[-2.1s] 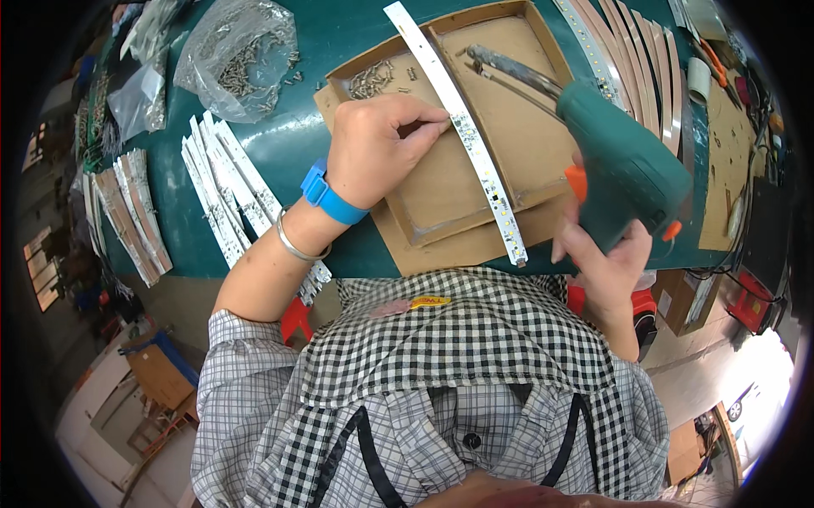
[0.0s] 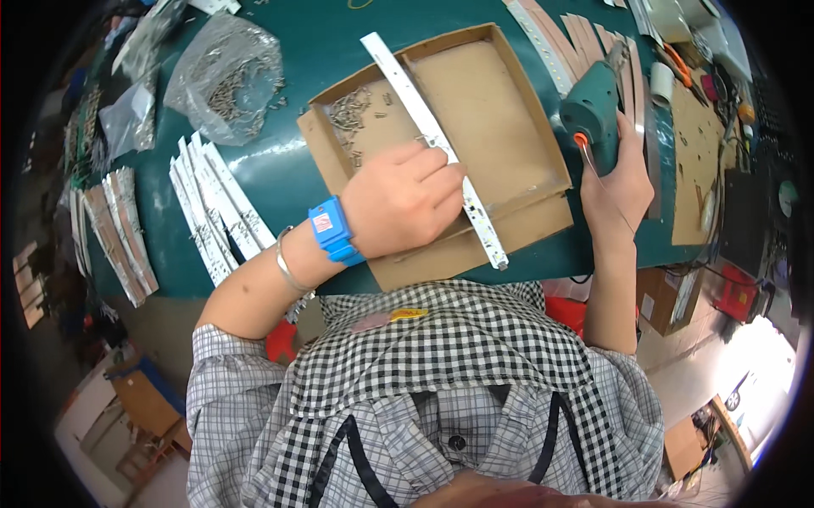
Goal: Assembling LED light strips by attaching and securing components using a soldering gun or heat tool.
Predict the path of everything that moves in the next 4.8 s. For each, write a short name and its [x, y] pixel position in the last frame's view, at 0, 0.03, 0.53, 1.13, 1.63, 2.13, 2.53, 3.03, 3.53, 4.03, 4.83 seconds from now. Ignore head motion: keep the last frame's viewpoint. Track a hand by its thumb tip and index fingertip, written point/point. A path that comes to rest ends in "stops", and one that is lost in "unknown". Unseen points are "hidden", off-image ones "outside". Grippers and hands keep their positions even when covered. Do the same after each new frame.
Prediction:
green soldering gun: [593, 108] [591, 107] [621, 118] [565, 124] [539, 132] [526, 158] [522, 169] [500, 181] [506, 181] [580, 193] [589, 190]
white LED strip: [443, 150] [442, 150] [272, 216] [243, 240] hidden hidden hidden hidden hidden hidden hidden
white LED strip: hidden hidden hidden [452, 135] [441, 144] [428, 152] stops
left hand: [438, 204]/[452, 186] [437, 206]/[449, 188] [267, 260]/[265, 245] [248, 268]/[245, 267] [314, 181]/[316, 171] [376, 116]/[376, 114] [399, 145]/[398, 134] [403, 149]/[401, 138] stops
right hand: [594, 149]/[620, 111] [594, 152]/[618, 111] [607, 152]/[629, 126] [505, 200]/[534, 161] [485, 196]/[507, 172] [490, 208]/[503, 193] [482, 222]/[495, 196] [474, 232]/[491, 184] [471, 238]/[490, 179] [542, 262]/[556, 199] [552, 256]/[561, 201]

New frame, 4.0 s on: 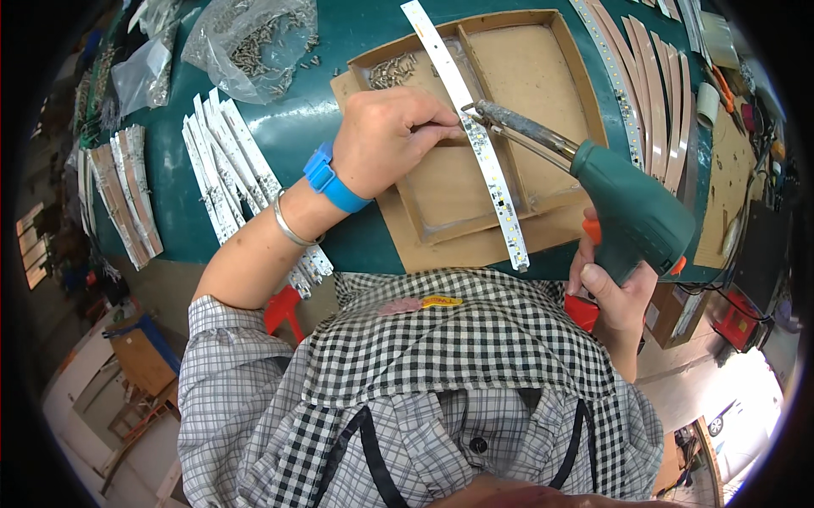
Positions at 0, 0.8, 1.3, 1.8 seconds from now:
green soldering gun: [630, 203] [639, 203] [675, 196] [646, 188]
right hand: [584, 268]/[602, 204] [596, 264]/[606, 207] [628, 266]/[634, 194] [610, 252]/[615, 187]

